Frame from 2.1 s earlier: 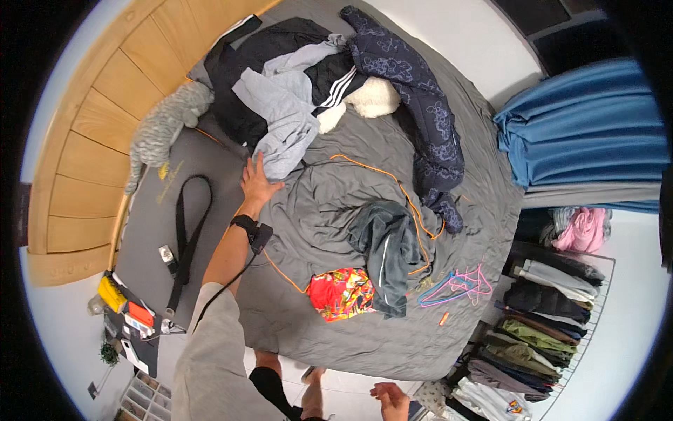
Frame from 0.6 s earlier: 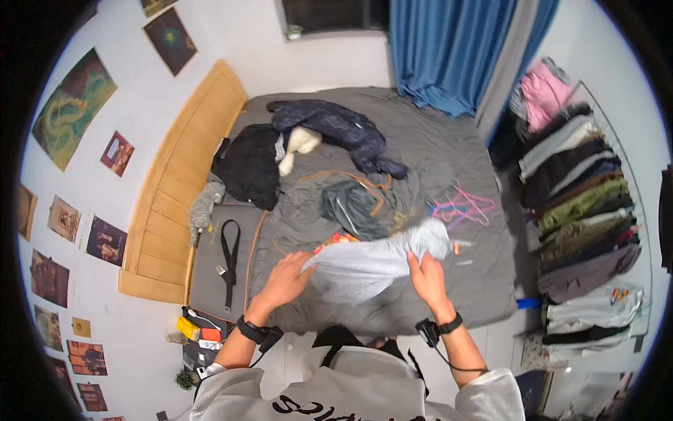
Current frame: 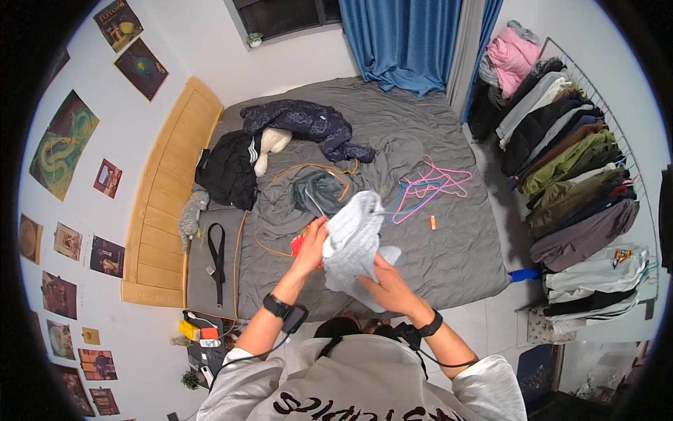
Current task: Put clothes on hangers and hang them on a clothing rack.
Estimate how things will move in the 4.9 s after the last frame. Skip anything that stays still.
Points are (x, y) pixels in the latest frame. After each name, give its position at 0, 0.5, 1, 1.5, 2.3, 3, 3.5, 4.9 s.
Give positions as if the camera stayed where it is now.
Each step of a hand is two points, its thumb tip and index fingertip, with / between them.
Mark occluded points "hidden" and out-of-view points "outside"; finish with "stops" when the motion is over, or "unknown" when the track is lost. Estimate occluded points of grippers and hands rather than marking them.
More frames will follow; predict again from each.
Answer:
light grey sweatpants: (352, 247) (365, 242) (368, 246) (356, 270) (357, 268) (346, 256) (329, 274) (320, 257)
blue hanger: (419, 193) (419, 193) (419, 193) (419, 193) (428, 207) (387, 258) (330, 297) (334, 209)
pink hanger: (416, 199) (416, 199) (416, 199) (416, 199) (416, 195) (392, 217) (295, 205) (262, 222)
left hand: (327, 230)/(328, 218) (344, 291)/(352, 285) (324, 236)/(327, 234) (341, 304)/(341, 306) (352, 304)/(350, 306) (322, 285)/(322, 279) (338, 239)/(343, 233) (305, 241)/(320, 239)
right hand: (359, 278)/(355, 260) (371, 260)/(372, 244) (396, 278)/(403, 278) (423, 202)/(423, 195) (419, 198)/(428, 202) (401, 224)/(405, 233) (325, 245)/(337, 257) (353, 206)/(359, 216)

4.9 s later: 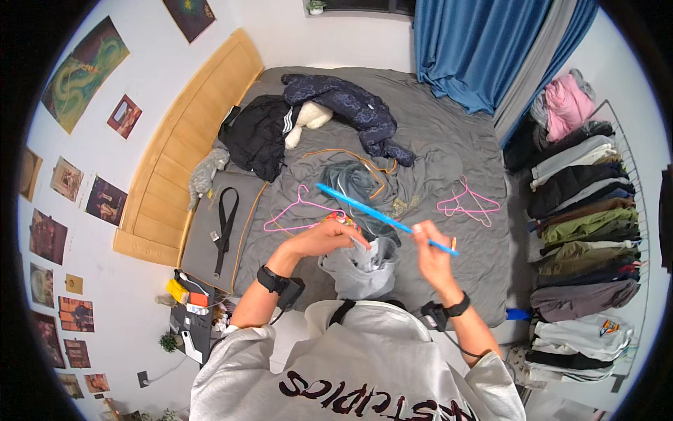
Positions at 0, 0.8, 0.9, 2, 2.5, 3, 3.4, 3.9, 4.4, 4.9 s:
light grey sweatpants: (361, 268) (381, 257) (388, 255) (391, 225) (328, 177) (397, 230) (435, 228) (446, 220) (433, 223) (406, 213)
blue hanger: (389, 221) (370, 249) (376, 238) (398, 250) (399, 265) (411, 188) (423, 167) (468, 178) (457, 185) (466, 189)
left hand: (349, 247)/(364, 249) (343, 230)/(366, 221) (346, 240)/(366, 231) (387, 190)/(410, 196) (226, 38)/(250, 40) (317, 179)/(319, 182) (398, 197)/(389, 203) (466, 188)/(449, 194) (442, 166)/(431, 175) (338, 178)/(327, 178)
right hand: (415, 227)/(415, 238) (392, 248)/(392, 250) (400, 243)/(399, 246) (399, 266)/(399, 264) (394, 276)/(395, 278) (432, 181)/(429, 194) (445, 163)/(443, 180) (486, 174)/(482, 189) (466, 179)/(459, 195) (478, 179)/(476, 195)

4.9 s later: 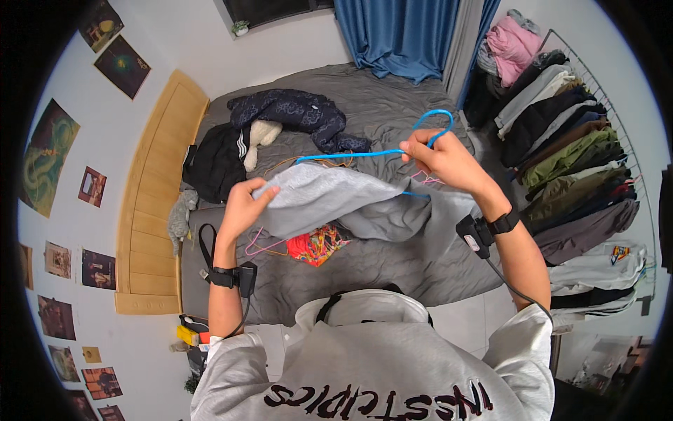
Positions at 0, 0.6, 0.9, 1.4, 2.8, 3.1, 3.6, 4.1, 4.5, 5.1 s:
light grey sweatpants: (352, 202) (402, 209) (406, 214) (413, 204) (393, 184) (390, 205) (382, 206) (410, 207) (467, 275) (529, 401)
blue hanger: (394, 160) (394, 177) (412, 169) (433, 143) (459, 130) (442, 140) (431, 151) (452, 176) (516, 260) (561, 373)
left hand: (275, 189)/(268, 192) (373, 210)/(355, 219) (406, 193)/(387, 214) (415, 178)/(405, 162) (359, 142)/(336, 149) (368, 153)/(350, 163) (317, 141)/(308, 152) (383, 178)/(379, 164) (458, 233)/(445, 232) (568, 351)/(557, 348)
right hand: (403, 145)/(409, 163) (402, 155)/(417, 164) (421, 136)/(446, 106) (440, 143)/(431, 155) (491, 118)/(481, 142) (469, 134)/(460, 156) (456, 143)/(449, 166) (470, 178)/(468, 195) (548, 295)/(569, 289) (542, 417)/(558, 411)

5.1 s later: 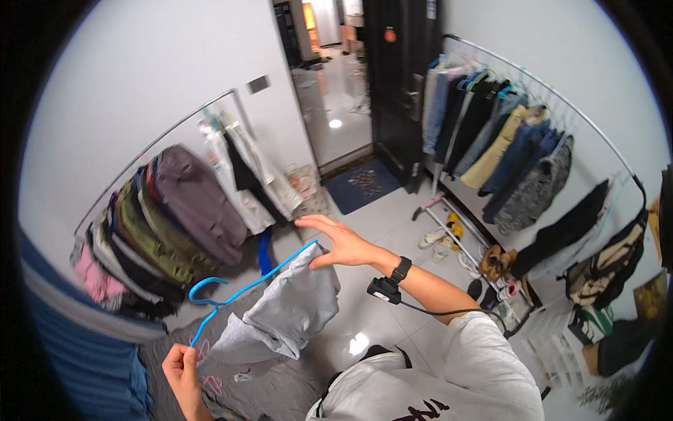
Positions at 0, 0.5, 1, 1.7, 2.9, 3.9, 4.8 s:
light grey sweatpants: (286, 313) (390, 224) (507, 204) (560, 179) (562, 175) (566, 198) (558, 193)
blue hanger: (237, 300) (382, 178) (538, 142) (578, 127) (563, 149) (587, 176) (579, 170)
left hand: (190, 348)/(194, 362) (305, 194)/(299, 211) (505, 132)/(506, 141) (577, 134)/(577, 139) (552, 205)/(555, 203) (585, 177)/(581, 180) (540, 220)/(538, 216)
right hand: (310, 264)/(301, 234) (442, 217)/(445, 210) (548, 209)/(557, 206) (579, 178)/(582, 178) (558, 169)/(562, 171) (578, 191)/(580, 197) (571, 190)/(572, 185)

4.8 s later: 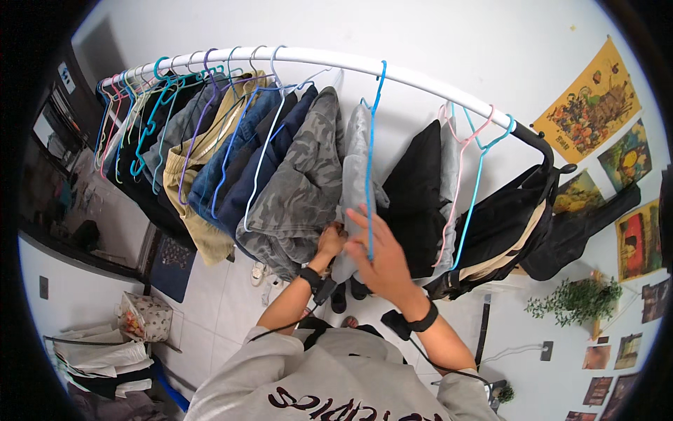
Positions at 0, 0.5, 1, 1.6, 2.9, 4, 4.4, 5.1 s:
light grey sweatpants: (357, 179) (348, 190) (346, 186) (357, 193) (348, 177) hidden hidden hidden
blue hanger: (370, 158) (342, 140) (348, 142) (373, 144) (337, 131) hidden hidden hidden
left hand: (348, 232)/(343, 223) (313, 240)/(310, 219) (318, 254)/(312, 247) (320, 258)/(311, 249) (294, 348)/(293, 346) outside outside outside
right hand: (347, 250)/(350, 232) (341, 238)/(348, 195) (331, 215)/(330, 208) (377, 140)/(402, 136) (334, 226)/(332, 217) outside outside outside

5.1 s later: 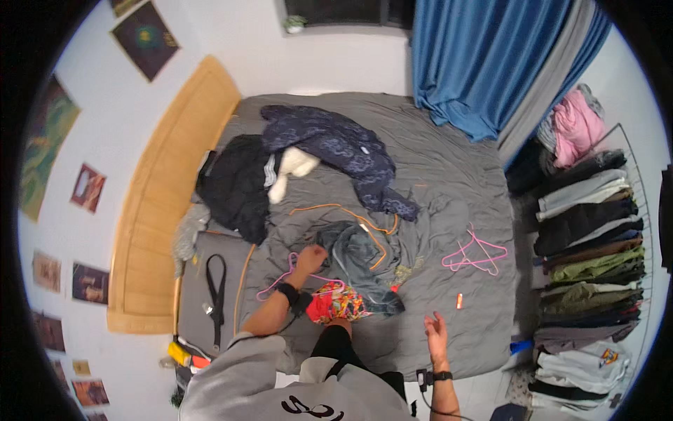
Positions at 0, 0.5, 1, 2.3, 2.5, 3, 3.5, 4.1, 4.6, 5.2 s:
navy patterned jacket: (336, 142) (348, 150) (341, 154) (346, 323) (346, 331) (368, 360) (387, 340) (377, 350) (366, 347) (360, 344)
left hand: (327, 254)/(325, 254) (375, 204)/(360, 189) (362, 190)/(357, 194) (247, 341)/(242, 328) (318, 394)/(288, 352) (355, 366)/(368, 352) outside (410, 361)/(381, 353) (381, 326)/(372, 331) (388, 335)/(364, 337)
right hand: (426, 322)/(434, 313) (398, 339)/(411, 329) (403, 345)/(415, 336) (470, 333)/(461, 305) (408, 367)/(386, 334) (403, 417)/(408, 354) (443, 388)/(472, 350) (427, 391)/(450, 367) (387, 357)/(394, 350) (377, 358)/(383, 362)

